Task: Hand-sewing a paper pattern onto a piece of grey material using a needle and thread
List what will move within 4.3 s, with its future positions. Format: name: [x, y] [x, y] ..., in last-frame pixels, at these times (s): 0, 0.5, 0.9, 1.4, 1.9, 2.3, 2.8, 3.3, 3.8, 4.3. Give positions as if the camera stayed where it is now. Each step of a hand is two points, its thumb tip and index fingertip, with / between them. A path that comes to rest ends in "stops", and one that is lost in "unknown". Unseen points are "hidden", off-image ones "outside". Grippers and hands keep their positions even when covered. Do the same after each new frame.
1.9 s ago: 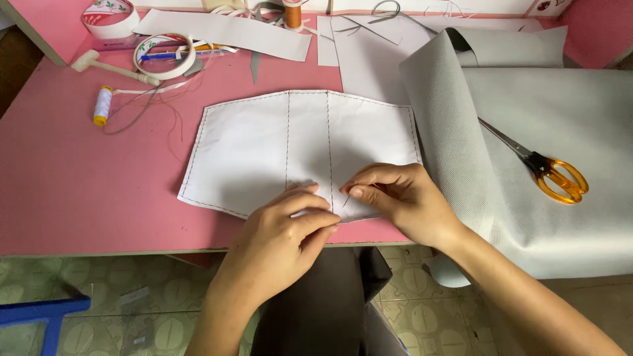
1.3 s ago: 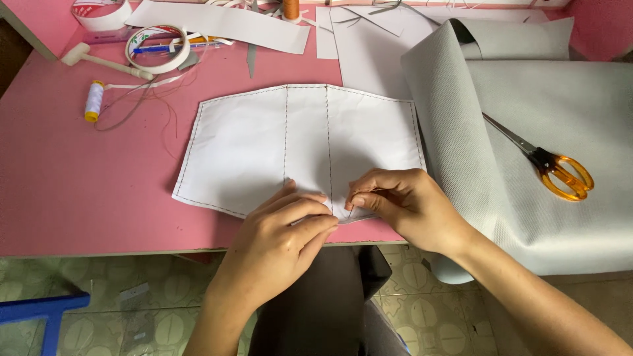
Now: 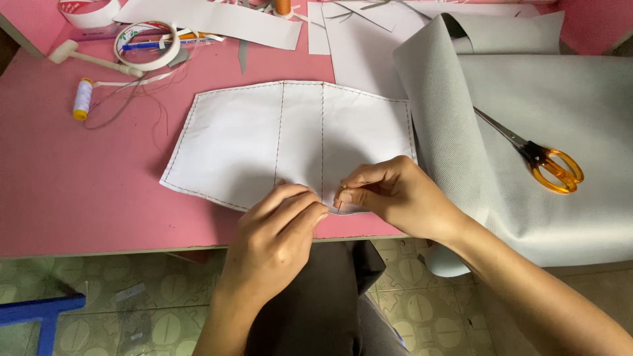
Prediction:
left hand: [318, 206]/[322, 212] [319, 213]/[322, 212] [322, 221]/[329, 228] [321, 219]/[325, 229] [323, 218]/[327, 228] [323, 214]/[324, 224] [323, 220]/[329, 227] [328, 213]/[328, 217] [320, 206]/[320, 201] [316, 213]/[322, 207]
right hand: [342, 196]/[337, 204] [335, 201]/[327, 204] [344, 200]/[339, 184] [337, 204]/[341, 200] [331, 210]/[335, 204] [332, 193]/[333, 199] [330, 205]/[335, 210] [334, 188]/[334, 202] [342, 212]/[339, 200] [348, 204]/[350, 186]

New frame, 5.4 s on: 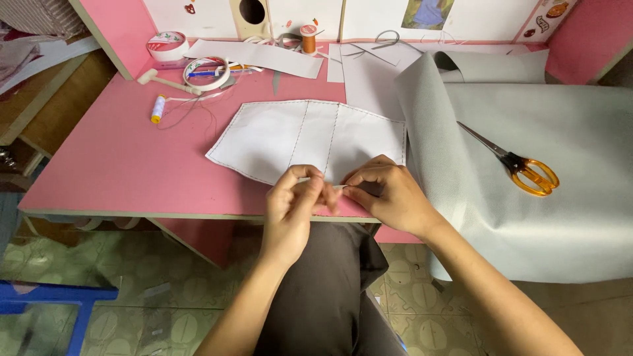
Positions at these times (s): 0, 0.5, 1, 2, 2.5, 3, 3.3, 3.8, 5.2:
sewing needle with thread: [335, 187] hidden hidden [328, 176] [355, 185] [336, 173] [345, 173] [343, 189] [339, 183]
left hand: [316, 179]/[323, 178] [299, 184]/[315, 191] [315, 187]/[333, 182] [321, 193]/[317, 186] [315, 190]/[315, 190] [318, 198]/[328, 203] [318, 192]/[325, 198] [324, 190]/[329, 194] [327, 187]/[329, 187]
right hand: [347, 191]/[347, 191] [345, 193]/[343, 193] [317, 215]/[322, 190] [315, 192]/[314, 191] [351, 157]/[347, 160] [337, 174]/[334, 161] [344, 164]/[336, 159] [341, 177]/[338, 173] [341, 173]/[340, 174]

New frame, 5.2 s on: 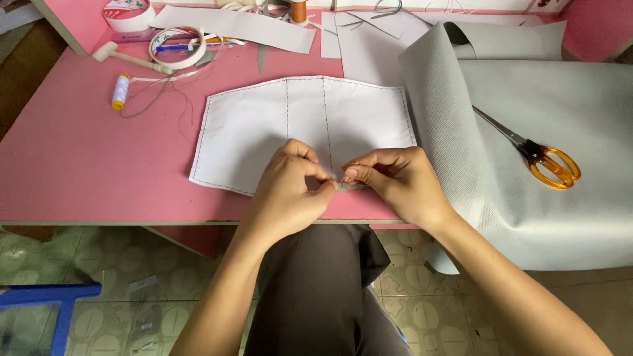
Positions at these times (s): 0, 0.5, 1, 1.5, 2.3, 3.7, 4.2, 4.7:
left hand: [328, 187]/[330, 186] [328, 187]/[329, 188] [328, 185]/[329, 186] [324, 196]/[329, 192] [325, 205]/[328, 198] [348, 218]/[337, 198] [345, 211]/[338, 194] [340, 202]/[334, 190]
right hand: [346, 170]/[344, 171] [345, 171]/[342, 173] [341, 193]/[332, 191] [360, 170]/[356, 180] [345, 191]/[359, 205] [345, 178]/[345, 189] [352, 175]/[350, 195] [337, 183]/[343, 189]

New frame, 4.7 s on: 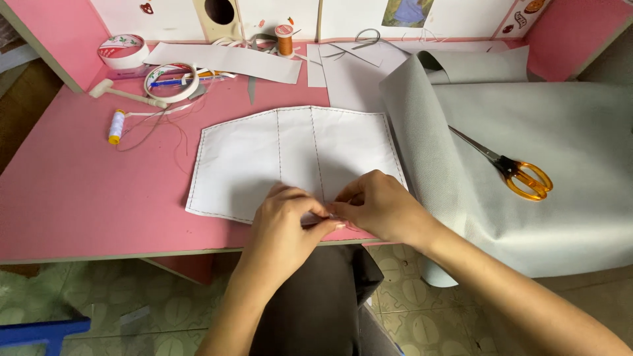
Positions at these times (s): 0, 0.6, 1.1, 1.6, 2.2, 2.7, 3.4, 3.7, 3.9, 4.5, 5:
sewing needle with thread: hidden hidden [333, 196] [330, 209] [342, 191] [336, 198] [335, 208] stops
left hand: [333, 227]/[328, 216] [320, 225]/[318, 232] [315, 231]/[317, 241] [314, 229]/[313, 241] [318, 228]/[322, 228] [327, 222]/[328, 223] [324, 216]/[327, 217] [324, 215]/[329, 214] [324, 213]/[327, 209] [320, 204]/[322, 208] [318, 202]/[317, 205]
right hand: [330, 209]/[335, 213] [328, 201]/[330, 206] [336, 184]/[333, 189] [330, 198]/[329, 205] [343, 181]/[333, 173] [338, 188]/[328, 189] [338, 200]/[332, 203] [340, 200]/[333, 202] [340, 200]/[333, 203] [334, 202]/[325, 202] [325, 195]/[331, 204]

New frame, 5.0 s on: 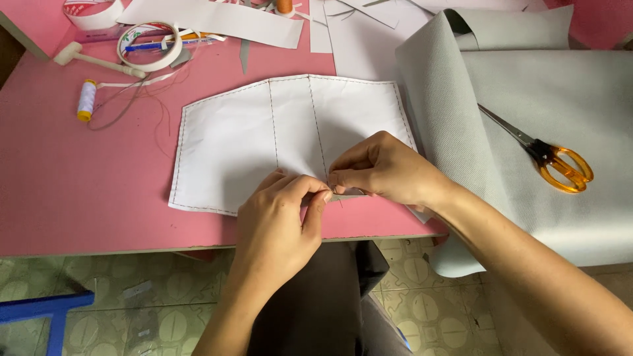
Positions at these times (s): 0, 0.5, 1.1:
sewing needle with thread: [340, 201] [341, 203] [373, 195]
left hand: [323, 195]/[322, 198] [322, 191]/[324, 196] [311, 186]/[315, 187]
right hand: [332, 185]/[338, 197] [370, 187]/[344, 167] [382, 197]/[384, 206]

